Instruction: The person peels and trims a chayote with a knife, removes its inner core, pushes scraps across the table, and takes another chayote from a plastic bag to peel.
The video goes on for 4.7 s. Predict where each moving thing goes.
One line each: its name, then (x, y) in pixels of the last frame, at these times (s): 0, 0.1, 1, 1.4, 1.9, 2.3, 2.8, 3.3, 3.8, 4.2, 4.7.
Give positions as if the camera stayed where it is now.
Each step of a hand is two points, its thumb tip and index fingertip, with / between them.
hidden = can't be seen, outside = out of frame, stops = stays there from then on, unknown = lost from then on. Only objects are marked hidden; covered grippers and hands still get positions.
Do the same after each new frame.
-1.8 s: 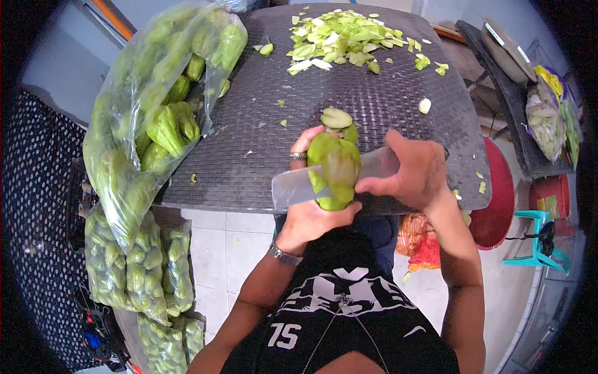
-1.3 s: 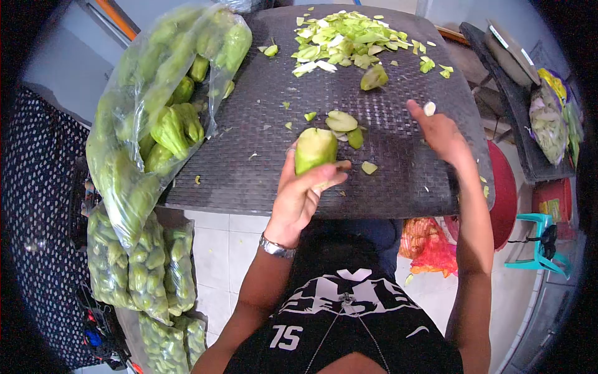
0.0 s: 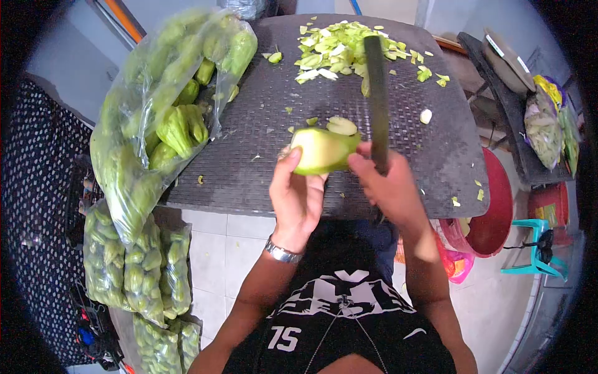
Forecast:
green chayote: (323, 151) (329, 165) (336, 186) (330, 163) (337, 179) (332, 165) (334, 180) (336, 171) (332, 183) (329, 164) (335, 167)
large knife with black handle: (377, 122) (391, 115) (389, 108) (328, 201) (343, 149) (326, 193) (356, 138) (328, 182) (363, 126) (330, 173) (323, 197)
left hand: (286, 146)/(310, 134) (298, 156)/(319, 144) (334, 176)/(347, 163) (310, 149)/(335, 147) (311, 158)/(332, 151) (310, 144)/(340, 146) (313, 156)/(342, 148) (316, 144)/(343, 141) (309, 148)/(340, 149) (304, 145)/(330, 142) (314, 142)/(345, 149)
right hand: (349, 161)/(351, 162) (357, 154)/(355, 150) (404, 124)/(422, 136) (341, 217)/(356, 157) (360, 188)/(373, 144) (341, 216)/(360, 149) (373, 165)/(391, 137) (344, 205)/(371, 145) (382, 159)/(402, 126) (358, 196)/(370, 147) (343, 221)/(362, 159)

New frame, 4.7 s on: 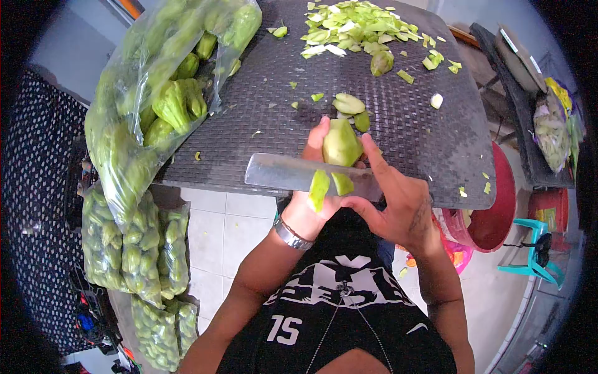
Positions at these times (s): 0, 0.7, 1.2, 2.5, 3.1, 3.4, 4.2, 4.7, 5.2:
green chayote: (342, 146) (338, 151) (342, 148) (338, 164) (340, 144) (339, 143) (330, 153) (338, 146) (334, 156)
large knife with black handle: (327, 178) (379, 106) (335, 173) (359, 141) (328, 177) (325, 174) (387, 103) (330, 166) (391, 116)
left hand: (320, 118)/(353, 126) (318, 124)/(349, 129) (322, 124)/(352, 126) (317, 125)/(346, 130) (315, 119)/(345, 127) (314, 121)/(342, 124) (308, 122)/(339, 128) (309, 119)/(339, 120) (316, 122)/(348, 130)
right hand: (347, 204)/(372, 138) (394, 145)/(409, 123) (362, 184)/(384, 126) (380, 163)/(409, 116) (344, 205)/(376, 137) (345, 196)/(375, 131) (408, 114)/(419, 124) (345, 191)/(374, 164) (401, 115)/(397, 148)

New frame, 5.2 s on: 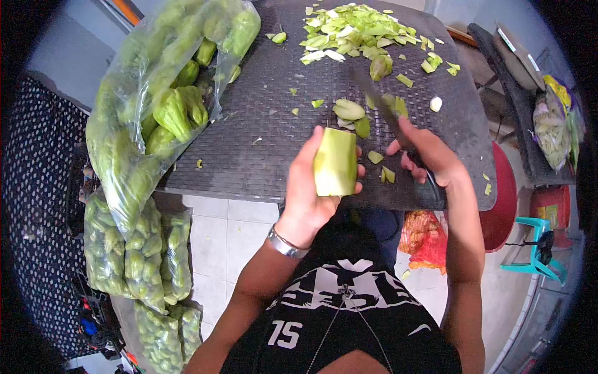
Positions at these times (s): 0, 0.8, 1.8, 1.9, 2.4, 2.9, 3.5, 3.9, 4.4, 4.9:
green chayote: (335, 163) (305, 150) (306, 163) (301, 160) (292, 164) (310, 162) (336, 164) (340, 167) (335, 167) (328, 158)
large knife with black handle: (391, 122) (399, 121) (399, 121) (399, 121) (399, 121) (398, 110) (315, 204) (322, 221) (349, 196) (366, 139)
left hand: (317, 130)/(349, 137) (282, 122)/(317, 123) (282, 132)/(319, 130) (277, 133)/(316, 130) (262, 141)/(316, 140) (282, 137)/(326, 133) (314, 140)/(347, 148) (316, 140)/(348, 149) (302, 145)/(345, 152) (307, 130)/(336, 131)
right hand: (401, 120)/(398, 153) (387, 204)/(391, 198) (334, 206)/(333, 184) (344, 212)/(343, 195) (403, 172)/(417, 146) (421, 144)/(428, 130) (338, 231)/(366, 187) (343, 240)/(371, 197) (375, 205)/(394, 163) (387, 176)/(401, 180)

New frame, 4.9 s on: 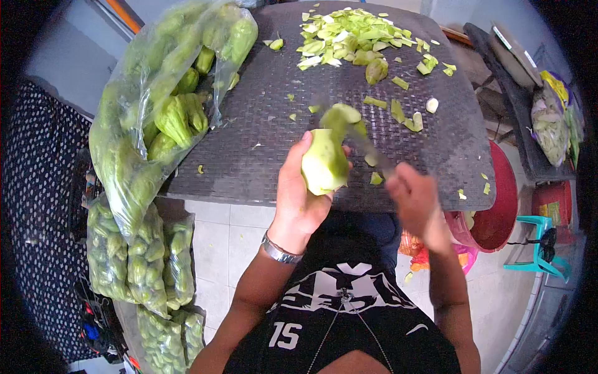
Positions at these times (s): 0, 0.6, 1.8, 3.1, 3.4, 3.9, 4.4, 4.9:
green chayote: (324, 162) (324, 174) (319, 158) (326, 178) (325, 169) (321, 170) (333, 167) (319, 171)
large knife with black handle: (362, 142) (350, 140) (379, 133) (352, 157) (350, 146) (381, 115) (336, 187) (346, 151)
left hand: (303, 135)/(332, 136) (297, 141)/(326, 133) (295, 129)/(325, 129) (300, 144)/(335, 141) (294, 141)/(326, 135) (294, 141)/(331, 139) (306, 142)/(341, 145) (299, 140)/(332, 145)
right hand: (383, 178)/(397, 182) (373, 174)/(394, 169) (397, 163)/(416, 174) (375, 177)/(403, 167) (376, 177)/(401, 178) (401, 149)/(416, 166) (360, 204)/(390, 180) (378, 182)/(400, 182)

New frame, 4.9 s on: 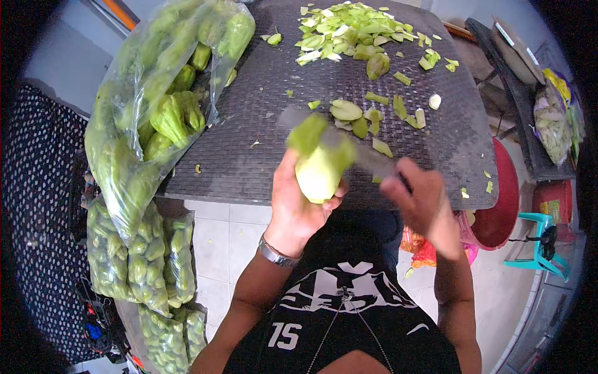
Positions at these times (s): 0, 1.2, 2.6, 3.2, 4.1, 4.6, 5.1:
green chayote: (320, 171) (344, 191) (340, 154) (343, 166) (340, 168) (355, 168) (356, 177)
large knife with black handle: (348, 150) (366, 140) (351, 173) (328, 166) (312, 177) (324, 167) (331, 185)
left hand: (299, 138)/(332, 144) (357, 208)/(352, 149) (319, 123)/(337, 123) (318, 131)/(339, 131) (368, 191)/(331, 135) (382, 196)/(351, 144) (377, 208)/(360, 164)
right hand: (380, 182)/(403, 181) (384, 171)/(408, 172) (373, 205)/(369, 162) (357, 206)/(369, 150) (349, 214)/(367, 152) (363, 208)/(393, 145) (368, 212)/(382, 139)

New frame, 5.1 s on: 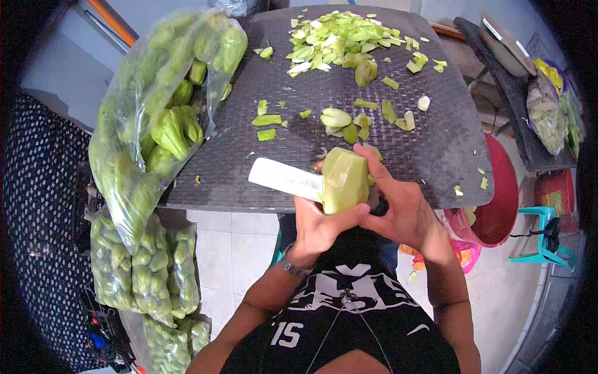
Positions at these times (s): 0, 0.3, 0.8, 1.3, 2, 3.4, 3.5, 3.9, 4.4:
green chayote: (344, 180) (343, 184) (338, 189) (337, 176) (318, 159) (311, 153) (315, 150) (320, 146) (329, 164)
large knife with black handle: (320, 188) (321, 192) (330, 196) (326, 180) (318, 163) (317, 157) (320, 154) (310, 144) (334, 167)
left hand: (365, 208)/(347, 167) (360, 213)/(344, 172) (349, 217)/(339, 172) (355, 192)/(343, 165) (331, 164)/(323, 148) (323, 163)/(322, 151) (318, 166)/(320, 149) (330, 177)/(334, 124) (302, 154)/(292, 144)
right hand: (358, 213)/(365, 141) (360, 218)/(361, 153) (363, 224)/(360, 161) (369, 211)/(370, 154) (362, 182)/(371, 156) (348, 176)/(376, 160) (353, 175)/(381, 163) (347, 184)/(370, 179) (358, 192)/(374, 191)

